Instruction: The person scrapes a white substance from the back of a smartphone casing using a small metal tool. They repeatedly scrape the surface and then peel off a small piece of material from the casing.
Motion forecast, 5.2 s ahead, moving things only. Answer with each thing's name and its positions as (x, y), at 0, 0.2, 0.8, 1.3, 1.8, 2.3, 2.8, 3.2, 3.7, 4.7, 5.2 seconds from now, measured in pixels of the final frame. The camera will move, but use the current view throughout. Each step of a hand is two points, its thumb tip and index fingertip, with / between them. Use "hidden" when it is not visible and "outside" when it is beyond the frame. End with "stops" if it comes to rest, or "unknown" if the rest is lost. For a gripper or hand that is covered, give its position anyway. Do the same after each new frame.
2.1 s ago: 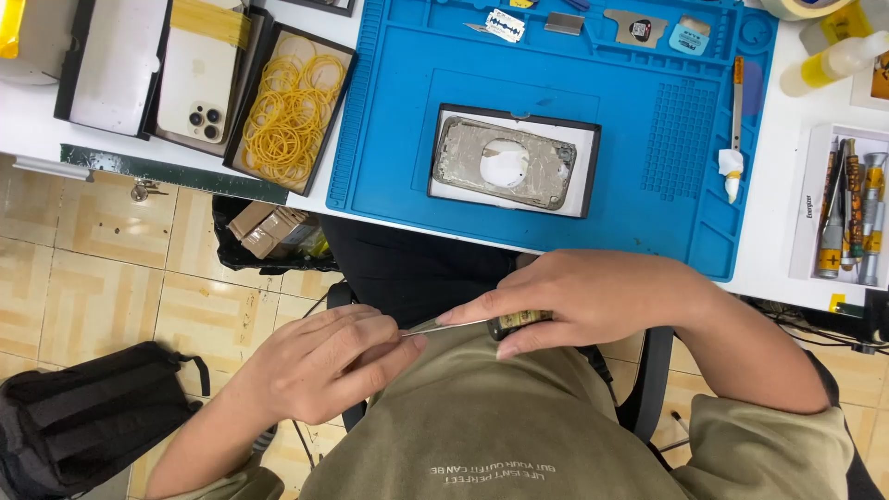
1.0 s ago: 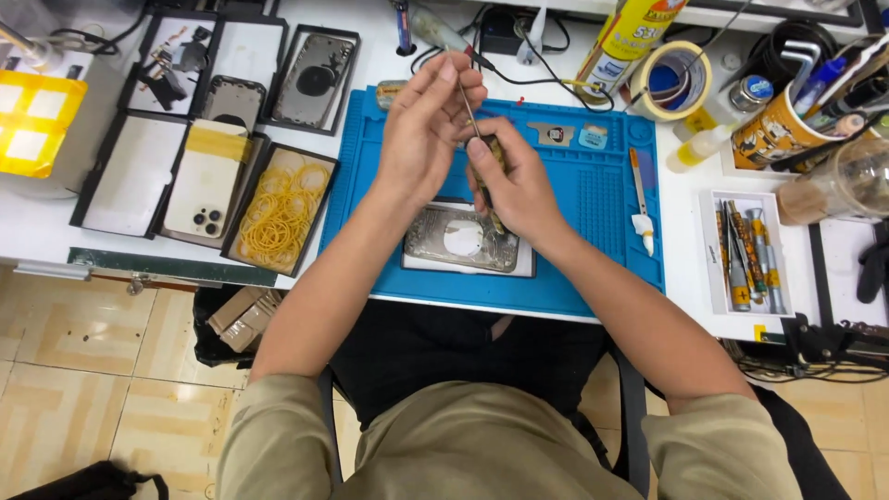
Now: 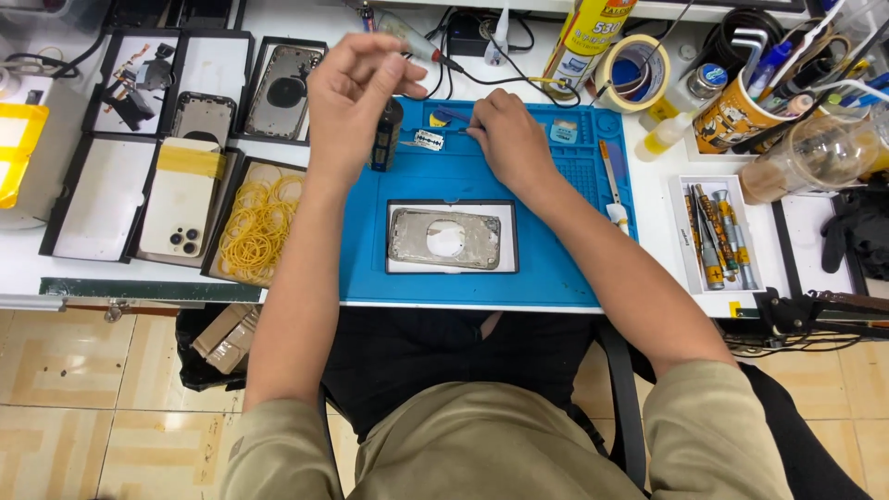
black and yellow rotary tool with thin metal shaft: (385, 135) (398, 133) (434, 128) (427, 126) hidden hidden hidden (437, 130) (436, 135) (440, 134) (442, 131)
small gray rectangular metal blade: (472, 112) (472, 103) (475, 109) (475, 107) (474, 109) (478, 107) (480, 103) (474, 101) (478, 109) (482, 102) (535, 58)
left hand: (402, 62)/(405, 48) (434, 76)/(438, 71) (473, 122)/(480, 110) (473, 117)/(471, 114) (474, 114)/(467, 118) (478, 114)/(475, 114) (480, 110)/(480, 113) (486, 121)/(476, 95) (483, 120)/(467, 123) (489, 113)/(474, 119) (490, 108)/(490, 109)
right hand: (472, 128)/(476, 127) (477, 107)/(479, 101) (485, 114)/(480, 92) (486, 112)/(482, 97) (486, 111)/(482, 99) (490, 107)/(486, 95) (492, 101)/(490, 90) (488, 103)/(487, 87) (493, 104)/(490, 96) (497, 92)/(493, 87) (551, 53)/(554, 53)

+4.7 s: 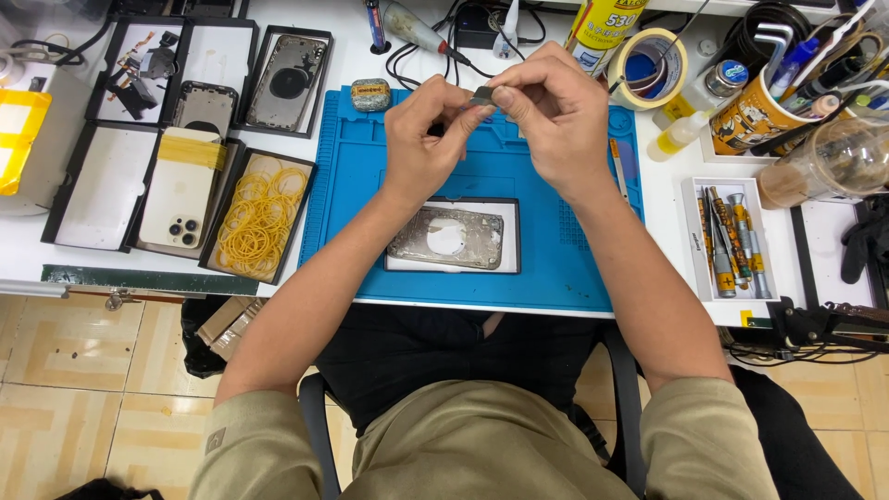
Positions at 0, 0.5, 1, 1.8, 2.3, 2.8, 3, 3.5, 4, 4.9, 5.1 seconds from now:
black and yellow rotary tool with thin metal shaft: (436, 129) (439, 126) (423, 149) (406, 175) (434, 182) (472, 191) (494, 224) (477, 278) (504, 243) (467, 248) (463, 248)
small gray rectangular metal blade: (483, 96) (539, 50) (527, 121) (511, 215) (484, 156) stops
left hand: (488, 108)/(473, 114) (489, 103)/(490, 104) (582, 69)/(582, 39) (423, 92)/(441, 113) unknown
right hand: (496, 86)/(492, 81) (554, 45)/(556, 45) unknown

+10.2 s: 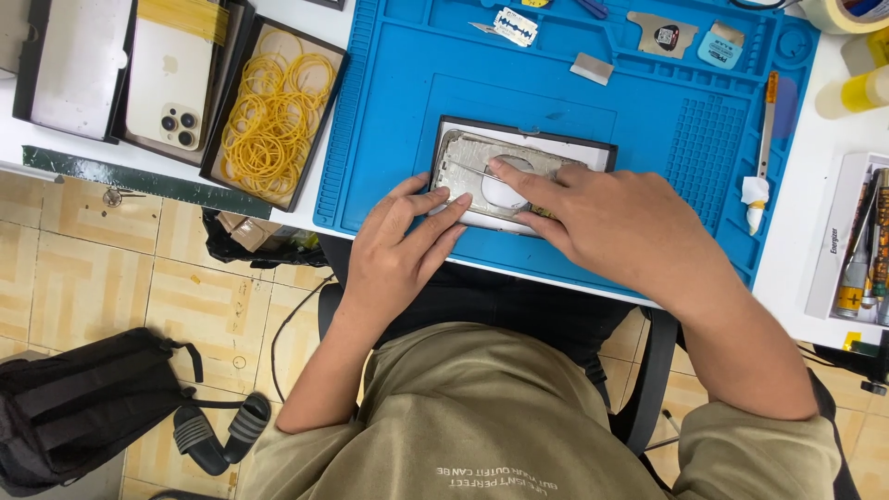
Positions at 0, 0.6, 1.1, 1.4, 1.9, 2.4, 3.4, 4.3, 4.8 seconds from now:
black and yellow rotary tool with thin metal shaft: (546, 211) (557, 212) (552, 212) (552, 213) (553, 208) (550, 209) (544, 205) (596, 285) (602, 297)
left hand: (462, 227)/(464, 198) (463, 226)/(467, 199) (464, 226)/(469, 199) (465, 225)/(469, 198) (464, 226)/(468, 200) (465, 227)/(469, 201) (466, 231)/(470, 200) (461, 293)/(481, 284) (461, 331)/(477, 319)
right hand: (527, 222)/(494, 163) (537, 221)/(505, 164) (531, 222)/(502, 166) (530, 223)/(502, 168) (531, 221)/(506, 160) (530, 220)/(504, 160) (526, 218)/(502, 152) (568, 320)/(495, 281) (574, 340)/(494, 300)

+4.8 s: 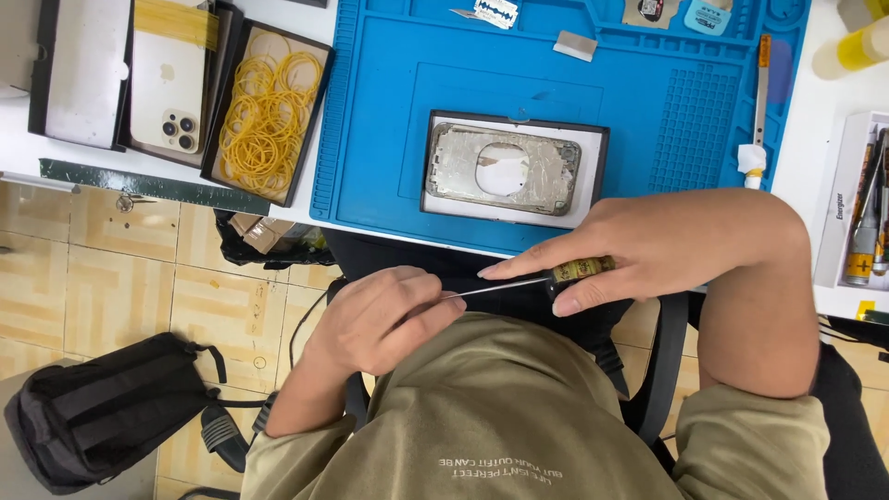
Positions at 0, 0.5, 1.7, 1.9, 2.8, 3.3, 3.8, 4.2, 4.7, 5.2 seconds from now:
black and yellow rotary tool with thin metal shaft: (579, 271) (659, 220) (540, 203) (541, 204) (537, 210) (533, 212) stops
left hand: (441, 310)/(456, 298) (349, 308)/(337, 299) (427, 214)/(430, 190) (427, 214)/(432, 188) (428, 214)/(431, 191) (423, 217)/(430, 199) stops
right hand: (553, 314)/(478, 281) (629, 253)/(560, 211) (515, 225)/(475, 172) (518, 225)/(479, 177) (514, 230)/(476, 185) (510, 229)/(474, 182) (506, 229)/(472, 180) stops

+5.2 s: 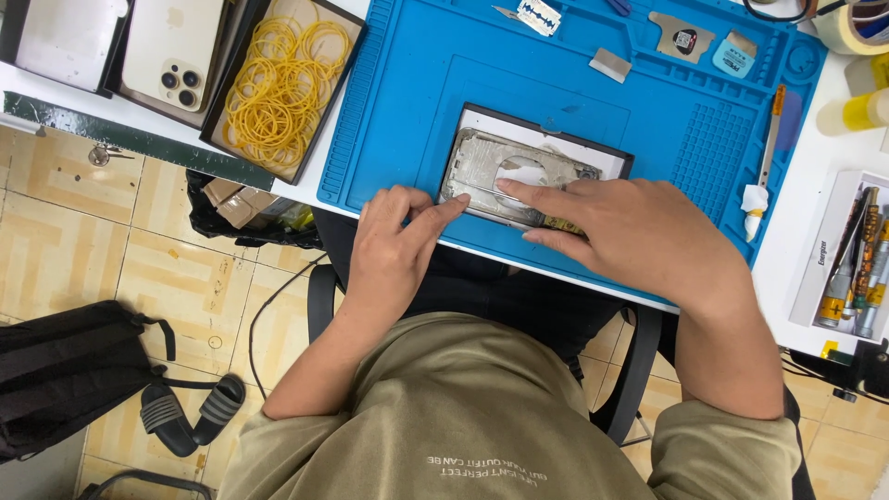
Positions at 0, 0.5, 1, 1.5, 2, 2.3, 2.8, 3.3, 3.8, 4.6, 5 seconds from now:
black and yellow rotary tool with thin metal shaft: (560, 224) (594, 220) (590, 227) (576, 233) (575, 236) (568, 230) (558, 227) (566, 225) (583, 283) (610, 218) (558, 221)
left hand: (448, 213)/(463, 194) (448, 212)/(464, 192) (452, 209)/(468, 194) (457, 208)/(456, 175) (456, 209)/(455, 176) (456, 209)/(455, 176) (457, 210)/(445, 168) (449, 209)/(444, 179) (453, 286)/(467, 276) (254, 257)/(226, 253) (196, 212)/(189, 210)
right hand: (532, 240)/(501, 185) (567, 239)/(527, 182) (564, 242)/(522, 190) (551, 249)/(510, 205) (547, 254)/(500, 212) (543, 245)/(506, 193) (535, 243)/(495, 187) (541, 244)/(504, 190) (556, 312)/(492, 266) (577, 238)/(533, 181) (540, 234)/(503, 179)

